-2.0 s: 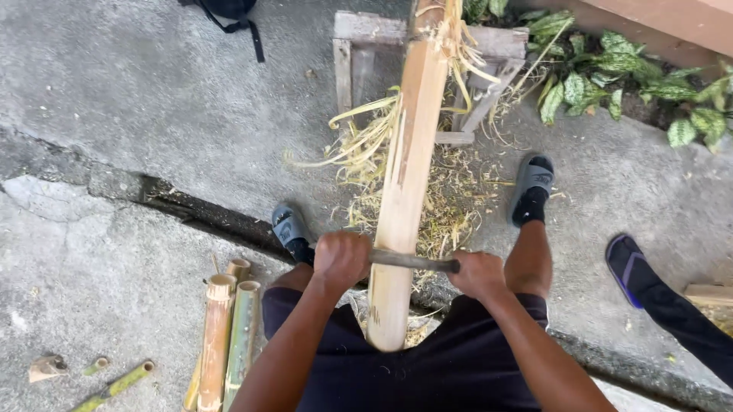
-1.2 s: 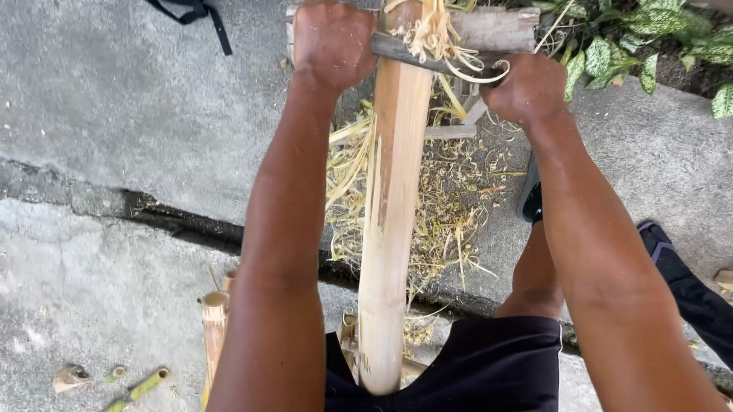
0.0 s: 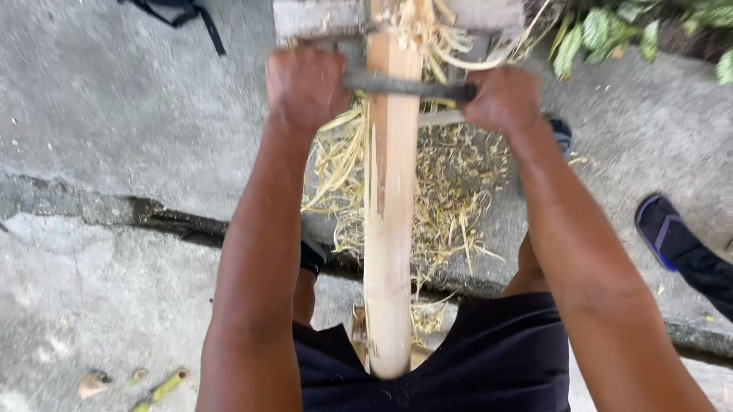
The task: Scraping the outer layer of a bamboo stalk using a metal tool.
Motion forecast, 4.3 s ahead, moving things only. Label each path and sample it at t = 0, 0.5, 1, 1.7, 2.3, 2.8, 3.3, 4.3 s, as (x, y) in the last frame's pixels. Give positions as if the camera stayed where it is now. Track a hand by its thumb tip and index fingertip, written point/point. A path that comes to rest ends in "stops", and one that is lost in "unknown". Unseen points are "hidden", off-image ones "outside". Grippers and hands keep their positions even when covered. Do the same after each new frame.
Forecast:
long metal scraping blade: (401, 87) (402, 307) (403, 79) (393, 144) (400, 177) (405, 71) (401, 320) (400, 319)
left hand: (344, 89)/(330, 85) (363, 315)/(348, 299) (365, 70)/(346, 73) (377, 146)/(343, 141) (381, 183)/(350, 188) (387, 71)/(355, 65) (377, 323)/(354, 317) (382, 323)/(360, 321)
right hand: (457, 106)/(466, 106) (437, 314)/(456, 302) (443, 101)/(456, 96) (426, 153)/(449, 161) (434, 181)/(459, 192) (448, 85)/(465, 96) (427, 314)/(454, 316) (427, 312)/(450, 318)

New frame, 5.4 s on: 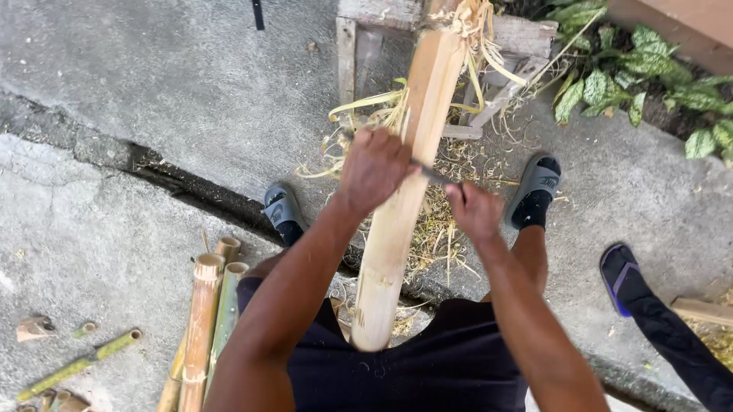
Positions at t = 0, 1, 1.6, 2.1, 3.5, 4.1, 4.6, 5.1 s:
long metal scraping blade: (426, 172) (418, 156) (411, 164) (445, 50) (455, 68) (400, 216) (398, 224) (463, 63)
left hand: (420, 171)/(403, 164) (411, 153)/(389, 145) (399, 162)/(377, 159) (439, 34)/(416, 31) (445, 67)/(423, 52) (385, 223)/(364, 212) (379, 231)/(355, 230) unknown
right hand: (451, 191)/(461, 205) (439, 167)/(451, 185) (436, 171)/(456, 188) (487, 72)/(494, 85) (493, 79)/(498, 95) (433, 227)/(456, 244) (425, 237)/(453, 252) (491, 79)/(500, 84)

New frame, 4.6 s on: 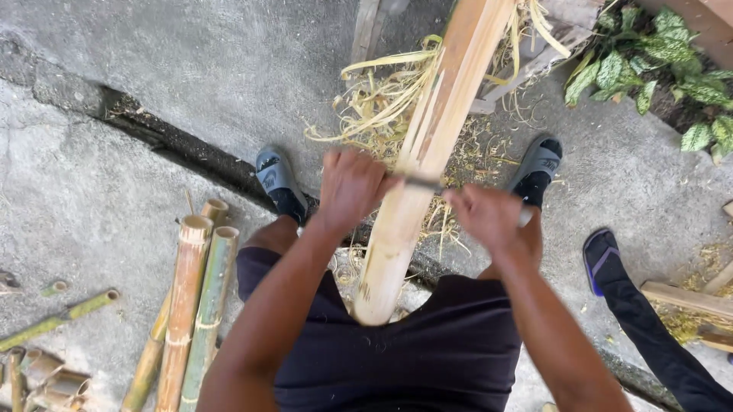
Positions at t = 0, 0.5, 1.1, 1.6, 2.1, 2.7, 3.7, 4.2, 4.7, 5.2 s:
long metal scraping blade: (420, 183) (511, 18) (427, 184) (425, 209) (497, 45) (412, 252) (490, 51) (413, 244) (485, 124) (459, 154)
right hand: (444, 199)/(469, 217) (540, 37)/(542, 47) (449, 196)/(470, 215) (450, 219)/(474, 238) (529, 69)/(543, 86) (433, 260)/(457, 276) (522, 73)/(522, 84) (435, 248)/(451, 263) (505, 135)/(509, 155) (478, 173)/(484, 189)

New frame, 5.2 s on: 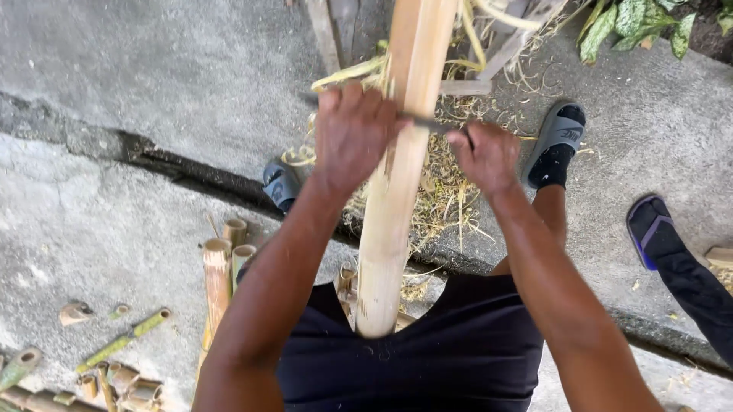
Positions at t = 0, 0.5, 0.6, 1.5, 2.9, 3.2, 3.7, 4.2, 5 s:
long metal scraping blade: (424, 122) (409, 216) (415, 145) (394, 230) (398, 272) (393, 250) (422, 88) (435, 68) (443, 3)
left hand: (411, 128)/(385, 119) (390, 221)/(361, 225) (396, 152)/(364, 154) (374, 234)/(347, 236) (343, 271)/(328, 271) (344, 235)/(328, 233) (363, 76)/(350, 80) (370, 63)/(359, 64) unknown
right hand: (452, 139)/(469, 155) (436, 221)/(461, 237) (446, 154)/(472, 175) (424, 233)/(449, 249) (424, 284)/(436, 276) (433, 254)/(446, 261) (475, 114)/(475, 111) (483, 97)/(490, 100) (493, 32)/(508, 37)

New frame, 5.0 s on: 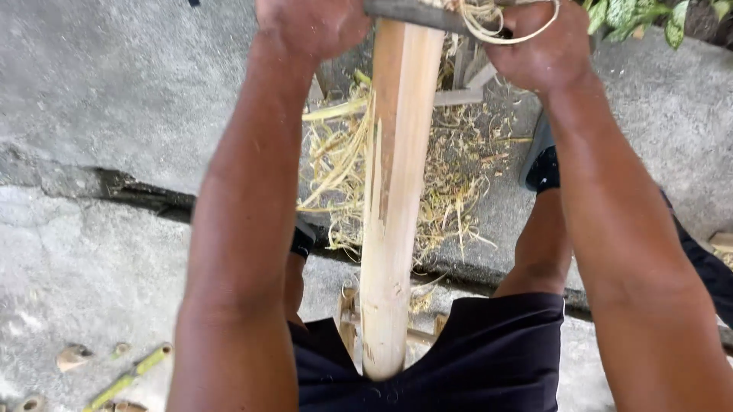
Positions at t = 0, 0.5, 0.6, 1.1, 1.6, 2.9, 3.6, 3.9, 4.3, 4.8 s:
long metal scraping blade: (424, 14) (398, 295) (398, 270) (429, 73) (409, 279) (422, 122) (405, 289) (395, 317) (417, 113) (417, 109)
right hand: (480, 42)/(495, 47) (443, 295)/(438, 292) (445, 273)/(442, 270) (479, 88)/(487, 87) (450, 265)/(448, 265) (472, 137)/(473, 133) (444, 280)/(449, 283) (419, 320)/(422, 312) (434, 125)/(454, 138) (430, 122)/(456, 134)

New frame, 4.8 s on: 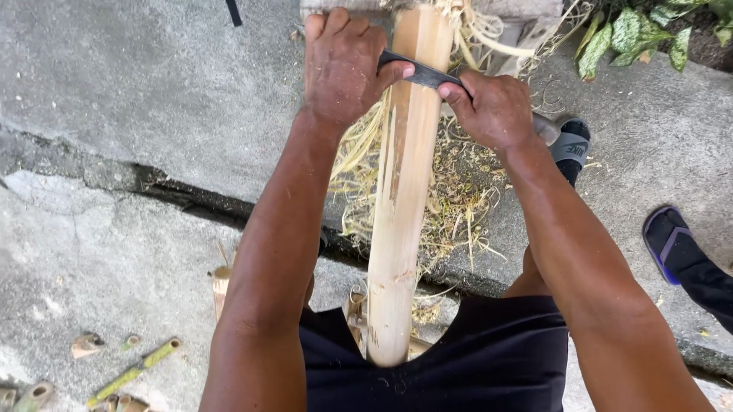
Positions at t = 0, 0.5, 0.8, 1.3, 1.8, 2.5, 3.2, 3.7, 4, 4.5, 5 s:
long metal scraping blade: (427, 77) (403, 186) (400, 262) (405, 218) (403, 219) (407, 300) (409, 228) (410, 152) (415, 81) (419, 22) (411, 268)
left hand: (414, 73)/(378, 53) (386, 193)/(353, 184) (379, 266)/(352, 257) (383, 234)/(356, 225) (380, 236)/(354, 228) (362, 293)/(345, 290) (353, 230)/(341, 242) (347, 167)/(337, 178) (346, 104)/(336, 108) (342, 76)/(330, 76) (352, 265)/(344, 278)
right hand: (440, 91)/(466, 106) (416, 193)/(442, 203) (411, 265)/(441, 273) (418, 228)/(444, 236) (421, 235)/(450, 244) (419, 322)/(427, 306) (472, 237)/(479, 231) (485, 149)/(496, 147) (486, 54)/(511, 56) (512, 10)/(525, 0) (475, 260)/(480, 262)

